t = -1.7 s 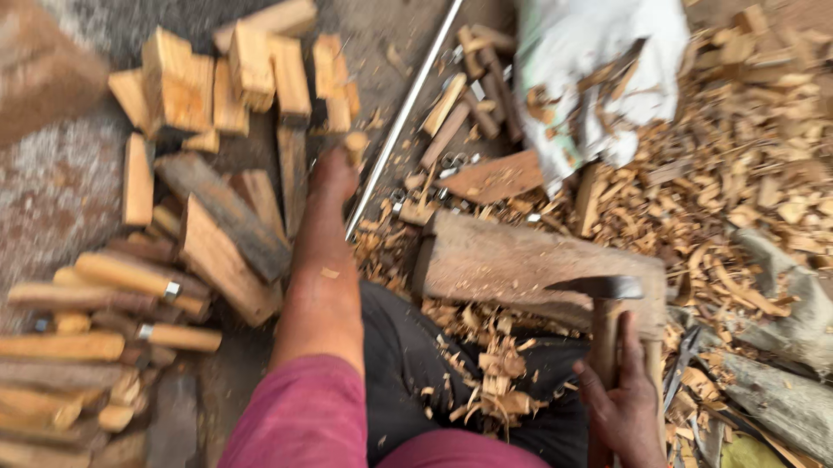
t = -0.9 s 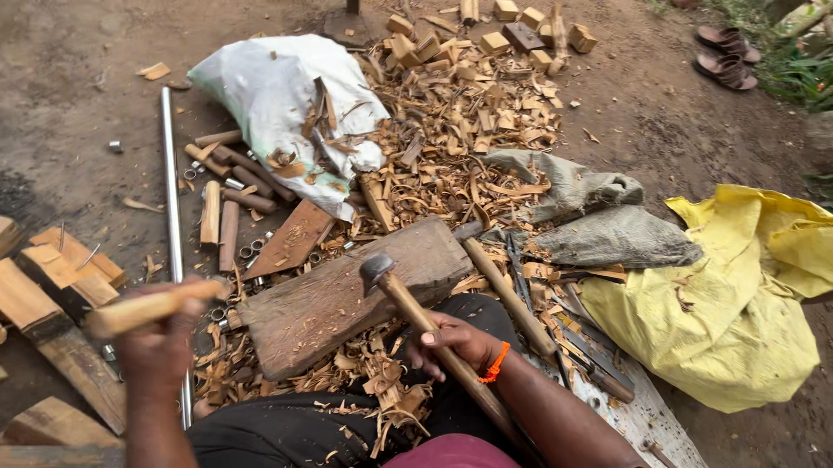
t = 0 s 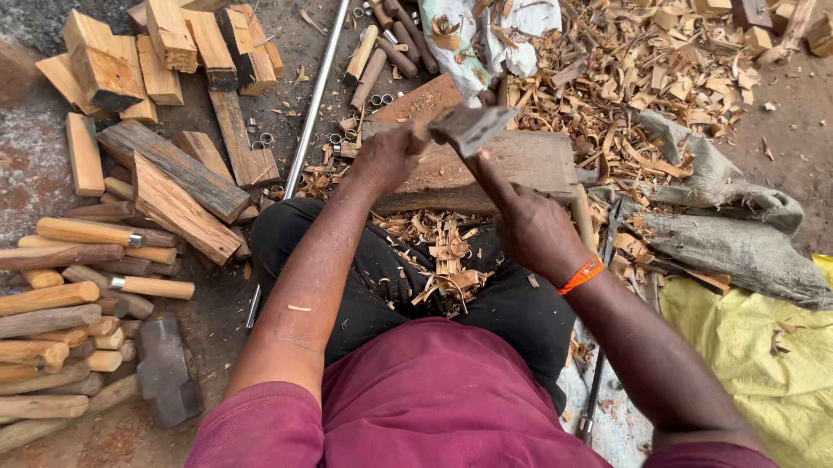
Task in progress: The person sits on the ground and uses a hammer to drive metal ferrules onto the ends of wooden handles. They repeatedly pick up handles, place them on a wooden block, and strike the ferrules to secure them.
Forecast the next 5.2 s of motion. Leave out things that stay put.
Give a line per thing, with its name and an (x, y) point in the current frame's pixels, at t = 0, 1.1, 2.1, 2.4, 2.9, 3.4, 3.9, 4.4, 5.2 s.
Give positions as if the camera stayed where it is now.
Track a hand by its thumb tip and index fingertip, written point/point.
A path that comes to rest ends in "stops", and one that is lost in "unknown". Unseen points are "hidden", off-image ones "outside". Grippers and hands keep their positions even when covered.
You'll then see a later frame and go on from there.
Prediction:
adze hammer with long wooden handle: (501, 192) (563, 183) (479, 235) (494, 234) (497, 234) (560, 196) (498, 213) (578, 173) (534, 207)
short wooden handle with metal ferrule: (416, 137) (426, 116) (388, 132) (399, 134) (417, 155) (450, 155) (438, 134) (459, 146) (462, 143)
left hand: (418, 158)/(416, 138) (432, 142)/(423, 125) (385, 157)/(373, 141) (393, 151)/(375, 125) (425, 162)/(411, 142) (464, 164)/(452, 160) (457, 145)/(451, 139) (471, 154)/(453, 153) (467, 149)/(459, 142)
right hand: (505, 217)/(494, 154) (552, 203)/(570, 122) (457, 227)/(474, 181) (480, 241)/(488, 200) (487, 246)/(492, 201) (544, 234)/(566, 161) (511, 247)/(502, 184) (557, 214)/(560, 161) (533, 249)/(536, 183)

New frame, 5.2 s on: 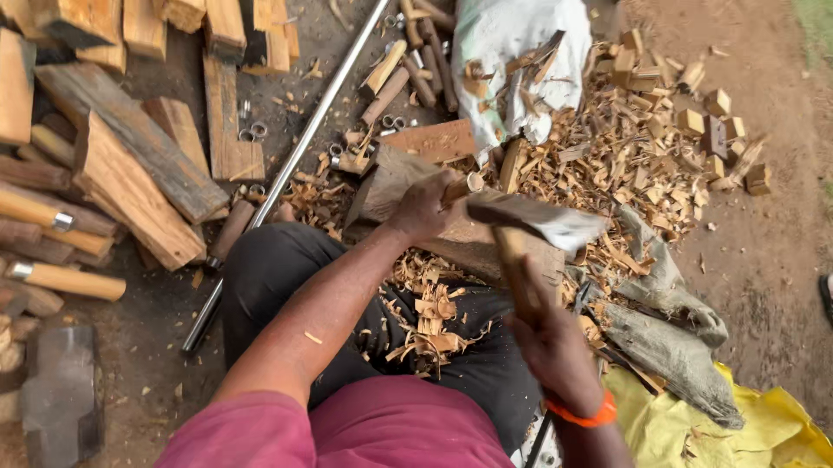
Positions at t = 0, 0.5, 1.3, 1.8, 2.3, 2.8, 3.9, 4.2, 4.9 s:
adze hammer with long wooden handle: (523, 283) (525, 265) (616, 239) (602, 260) (563, 265) (481, 279) (446, 278) (447, 278) outside
short wooden handle with metal ferrule: (459, 190) (455, 184) (458, 183) (456, 181) (449, 178) (380, 125) (361, 165) (375, 276) (316, 267)
left hand: (464, 197)/(457, 187) (465, 193)/(453, 182) (467, 194)/(457, 182) (462, 194)/(451, 183) (458, 194)/(447, 179) (404, 132)/(391, 132) (366, 189)/(359, 148) (382, 296)/(370, 274) (320, 289)/(316, 238)
right hand: (511, 323)/(532, 262) (509, 296)/(539, 233) (573, 286)/(649, 218) (561, 297)/(631, 242) (527, 298)/(579, 232) (466, 291)/(483, 247) (453, 256)/(439, 232) (449, 248)/(443, 234) outside

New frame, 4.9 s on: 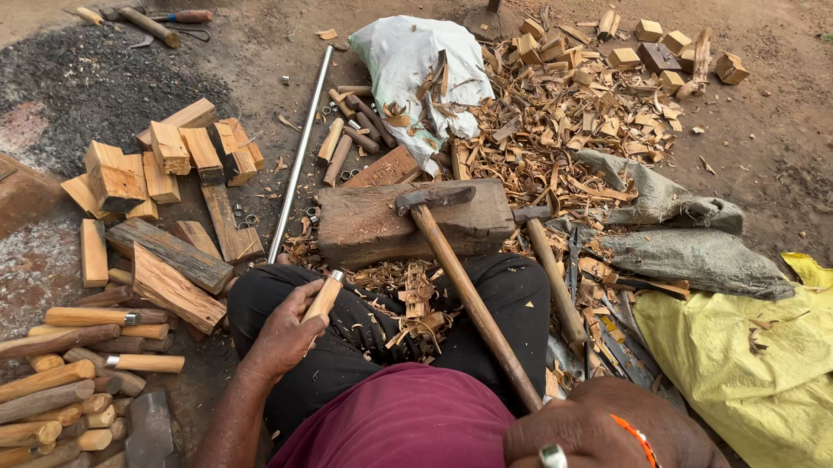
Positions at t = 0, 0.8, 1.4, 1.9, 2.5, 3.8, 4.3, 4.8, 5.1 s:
adze hammer with long wooden handle: (462, 279) (484, 277) (460, 238) (458, 229) (446, 244) (454, 251) (459, 238) (454, 235) (443, 264)
short wooden handle with metal ferrule: (323, 302) (361, 195) (365, 197) (371, 195) (376, 198) stops
left hand: (328, 315)/(318, 281) (351, 160)/(372, 168) (349, 160)/(373, 180) (366, 156)/(376, 170) (360, 151)/(379, 168) (364, 155)/(377, 167) (360, 155)/(374, 173) (371, 153)/(380, 166) (377, 152)/(381, 160)
right hand: outside (479, 298)/(475, 254) (465, 276)/(449, 207) (458, 267)/(447, 202) (447, 276)/(426, 215) (457, 279)/(435, 219) (461, 271)/(439, 209) (452, 268)/(435, 208) (447, 290)/(418, 231)

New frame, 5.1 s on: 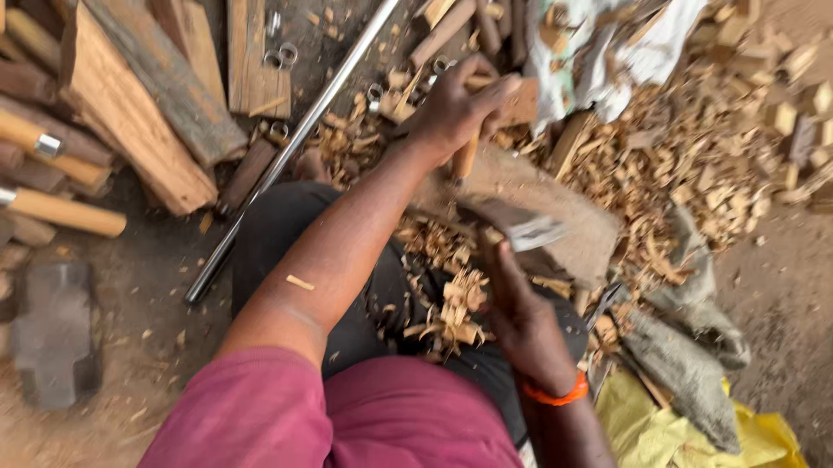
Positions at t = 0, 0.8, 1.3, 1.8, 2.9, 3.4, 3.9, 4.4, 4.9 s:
adze hammer with long wooden handle: (508, 289) (521, 280) (503, 278) (501, 278) (512, 289) (523, 283) (517, 290) (508, 288) (515, 290)
short wooden handle with metal ferrule: (467, 137) (460, 137) (460, 132) (466, 130) (479, 135) (472, 136) (476, 111) (460, 236) (468, 229)
left hand: (512, 82)/(499, 85) (485, 81)/(488, 87) (481, 70)/(486, 79) (504, 80)/(486, 77) (501, 90)/(503, 82) (493, 93)/(495, 82) (475, 76)/(452, 75) (465, 240)/(462, 238) (486, 229)/(483, 238)
right hand: (486, 307)/(504, 234) (508, 295)/(537, 225) (489, 295)/(507, 225) (488, 290)/(509, 225) (501, 284)/(542, 214) (505, 290)/(538, 224) (496, 297)/(529, 246) (491, 293)/(528, 235) (502, 298)/(548, 236)

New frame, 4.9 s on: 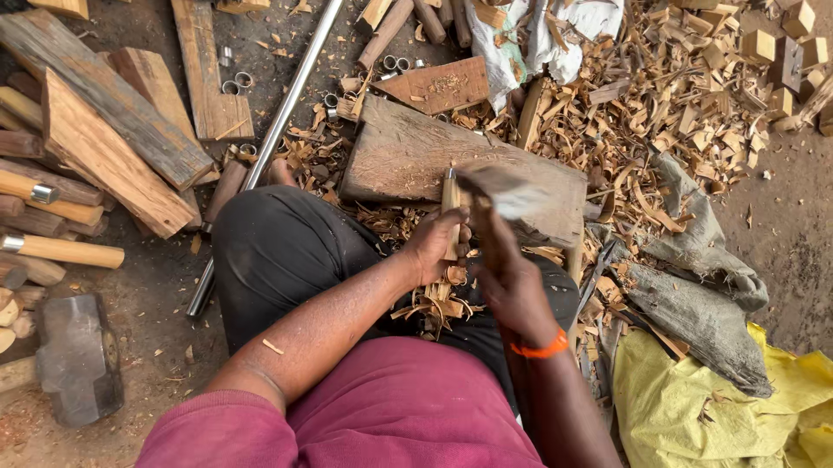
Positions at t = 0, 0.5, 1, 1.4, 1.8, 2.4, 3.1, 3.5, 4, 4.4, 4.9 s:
adze hammer with long wooden handle: (495, 260) (490, 252) (487, 252) (490, 252) (533, 248) (497, 251) (552, 250) (525, 253) (523, 250) (498, 263) (512, 256)
short wooden handle with metal ferrule: (450, 213) (459, 219) (458, 214) (458, 214) (456, 213) (454, 216) (453, 215) (454, 215) (453, 217) (447, 217) (462, 254)
left hand: (466, 210)/(467, 220) (475, 209)/(478, 221) (476, 213)/(474, 223) (479, 227)/(478, 222) (475, 216)/(471, 219) (459, 208)/(465, 223) (447, 200)/(464, 219) (441, 196)/(467, 220) (438, 199)/(467, 222) (438, 198)/(462, 214) (463, 258)/(472, 232)
right hand: (484, 270)/(517, 202) (494, 274)/(528, 207) (481, 268)/(499, 202) (504, 261)/(530, 195) (511, 259)/(552, 194) (506, 261)/(538, 198) (530, 271)/(574, 206) (512, 267)/(544, 202) (506, 267)/(532, 206) (485, 266)/(508, 210) (443, 290)/(461, 258)

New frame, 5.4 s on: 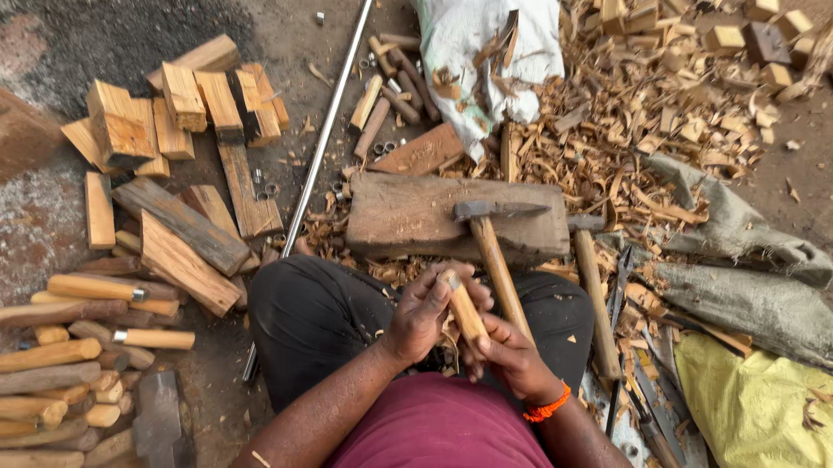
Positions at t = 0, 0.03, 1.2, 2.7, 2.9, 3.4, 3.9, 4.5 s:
short wooden handle with metal ferrule: (463, 309) (465, 308) (486, 329) (485, 320) (485, 320) (485, 318) (491, 313) (467, 333)
left hand: (443, 283)/(469, 268) (446, 284)/(470, 265) (485, 359)/(486, 320) (426, 288)/(438, 287) (430, 298)/(441, 291) (431, 304)/(450, 302) (448, 314)/(460, 282) (465, 335)/(478, 313)
right hand: (479, 336)/(457, 328) (476, 337)/(458, 326) (483, 330)/(491, 304) (504, 343)/(471, 328) (504, 343)/(470, 328) (504, 340)/(473, 327) (508, 338)/(478, 322) (481, 355)/(463, 340)

